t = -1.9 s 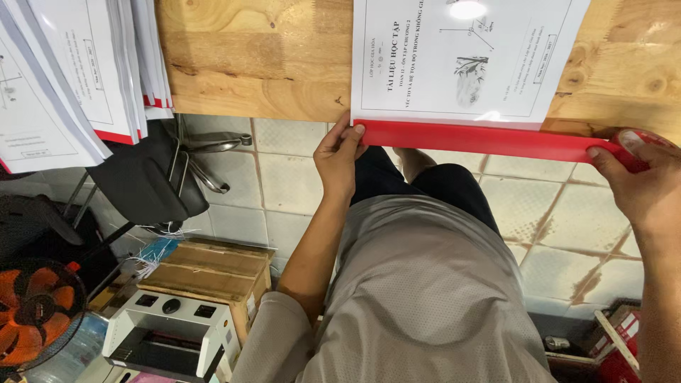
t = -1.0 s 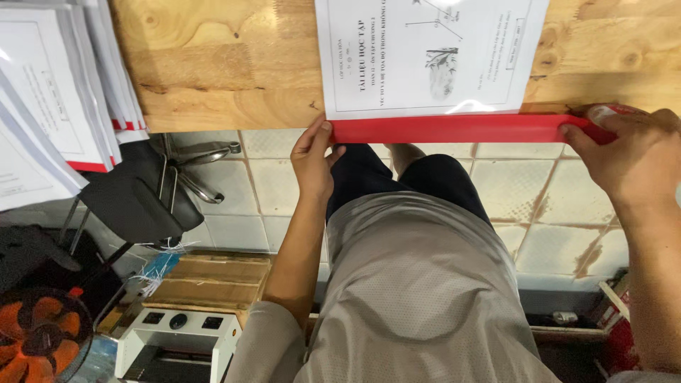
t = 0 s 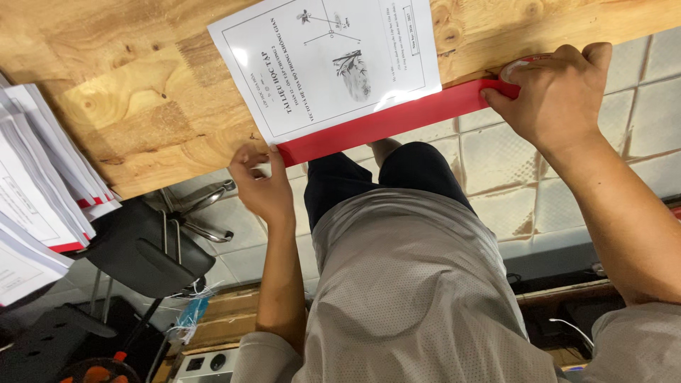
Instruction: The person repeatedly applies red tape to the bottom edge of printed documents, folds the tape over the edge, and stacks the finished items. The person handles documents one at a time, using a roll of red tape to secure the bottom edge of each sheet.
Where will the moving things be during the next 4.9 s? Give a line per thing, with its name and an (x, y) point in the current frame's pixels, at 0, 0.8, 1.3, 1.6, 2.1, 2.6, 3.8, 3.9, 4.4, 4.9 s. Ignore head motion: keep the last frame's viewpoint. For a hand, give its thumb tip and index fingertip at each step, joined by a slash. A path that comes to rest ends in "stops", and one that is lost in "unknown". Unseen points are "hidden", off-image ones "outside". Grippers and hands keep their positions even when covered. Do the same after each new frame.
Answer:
red tape roll: (518, 77) (518, 78) (576, 93) (541, 18) (549, 14) stops
white printed booklet: (332, 66) (332, 66) (332, 66) (332, 66) (332, 66) (328, 76) (359, 50) (361, 50) (356, 44) (351, 51)
left hand: (274, 151)/(252, 151) (446, 89)/(376, 18) (448, 85)/(376, 13) (411, 151)/(390, 104) (310, 183)/(275, 156) (303, 162)/(301, 148) (352, 142)/(346, 140) (356, 138)/(348, 137) (354, 136)/(346, 132) (348, 130)/(338, 129)
right hand: (497, 97)/(512, 86) (505, 85)/(524, 86) (562, 104)/(566, 124) (467, 106)/(495, 52) (361, 166)/(347, 125) (433, 145)/(436, 108) (377, 145)/(396, 140) (360, 155)/(380, 135) (449, 118)/(473, 99) (364, 134)/(366, 124)

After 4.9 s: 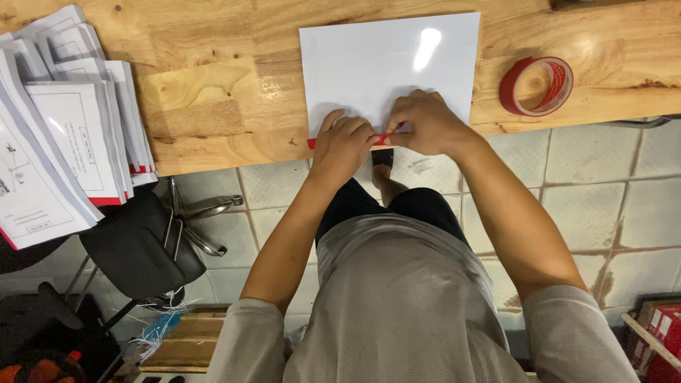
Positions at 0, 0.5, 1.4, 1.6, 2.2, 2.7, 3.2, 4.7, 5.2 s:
white printed booklet: (389, 82) (393, 84) (394, 79) (392, 80) (388, 76) (382, 79) (385, 86) (411, 106) (15, 170)
left hand: (376, 139)/(368, 137) (340, 148)/(255, 128) (383, 137)/(377, 134) (385, 134)/(380, 131) (382, 135)/(376, 132) (347, 158)/(328, 141) (326, 149)/(315, 144) (406, 161)/(419, 135) (12, 234)/(19, 214)
right hand: (389, 144)/(392, 137) (389, 141)/(392, 137) (462, 137)/(471, 129) (464, 128)/(472, 122) (388, 163)/(388, 134) (460, 145)/(467, 116) (339, 148)/(354, 140) (648, 9)/outside unknown

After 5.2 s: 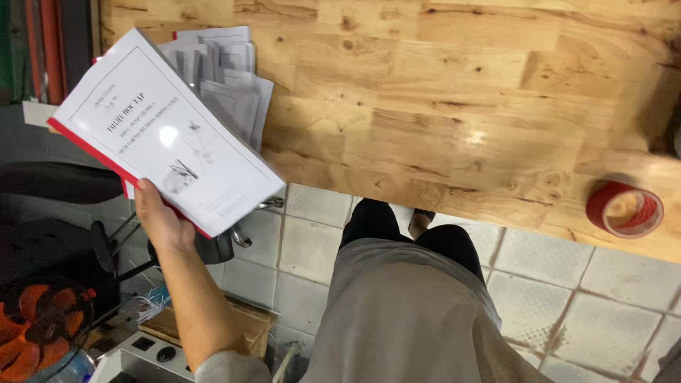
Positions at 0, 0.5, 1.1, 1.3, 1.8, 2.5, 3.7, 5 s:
red tape roll: (625, 210) (625, 210) (625, 210) (625, 210) (625, 210) (555, 233) (535, 299) (580, 249)
white printed booklet: (165, 133) (138, 114) (146, 121) stops
white printed booklet: hidden hidden (429, 148) (423, 152) (450, 162) stops
left hand: (148, 181)/(155, 167) (92, 119)/(105, 128) (217, 130)/(198, 111) (381, 219)/(382, 181) (403, 212)/(416, 195) (448, 241)/(454, 207) (339, 216)/(346, 218) (372, 193)/(365, 182)

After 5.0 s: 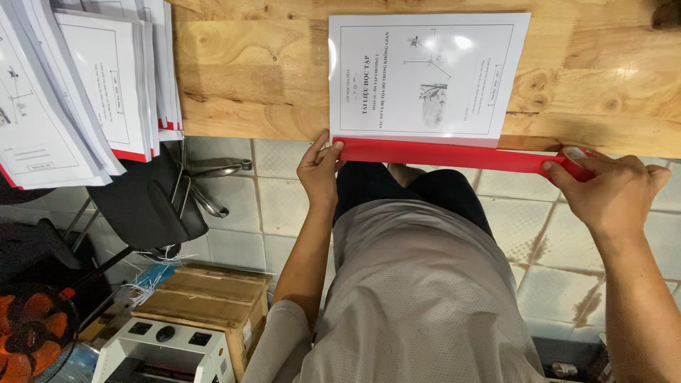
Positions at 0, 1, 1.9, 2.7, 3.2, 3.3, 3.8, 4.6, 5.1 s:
red tape roll: (577, 165) (571, 162) (573, 160) (606, 166) (657, 172) (652, 128) (629, 131) stops
white printed booklet: (422, 80) (422, 80) (422, 80) (422, 80) (422, 80) (422, 80) (422, 80) (430, 105) (439, 84)
left hand: (338, 143)/(327, 131) (330, 138)/(332, 134) (350, 146)/(324, 137) (514, 145)/(476, 64) (501, 146)/(477, 79) (482, 168)/(474, 114) (358, 176)/(335, 144) (371, 168)/(380, 157) (420, 168)/(423, 140)
right hand: (550, 175)/(577, 164) (542, 170)/(569, 163) (545, 162)/(562, 161) (563, 157)/(575, 166) (596, 178)/(606, 182) (579, 154)/(600, 143) (464, 187)/(479, 145) (414, 175)/(415, 143) (463, 143)/(460, 143)

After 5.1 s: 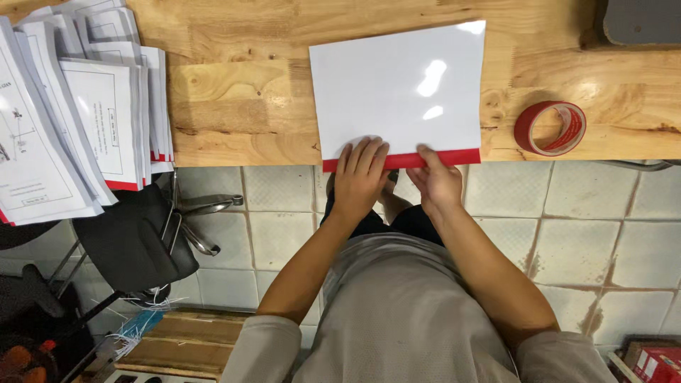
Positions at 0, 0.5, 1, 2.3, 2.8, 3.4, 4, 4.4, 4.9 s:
white printed booklet: (399, 98) (399, 99) (395, 98) (386, 94) (397, 84) (396, 93) (395, 90) (395, 94) (392, 100)
left hand: (389, 169)/(388, 142) (380, 157)/(376, 155) (377, 153)/(373, 151) (282, 146)/(228, 138) (387, 149)/(379, 141) (390, 148)/(384, 145) (385, 157)/(376, 142) (334, 155)/(324, 148) (323, 150)/(292, 127)
right hand: (424, 145)/(423, 146) (388, 174)/(408, 157) (443, 161)/(465, 141) (389, 150)/(394, 147) (426, 148)/(434, 128) (459, 144)/(468, 128) (481, 162)/(493, 133) (355, 157)/(360, 142) (345, 152)/(351, 141)

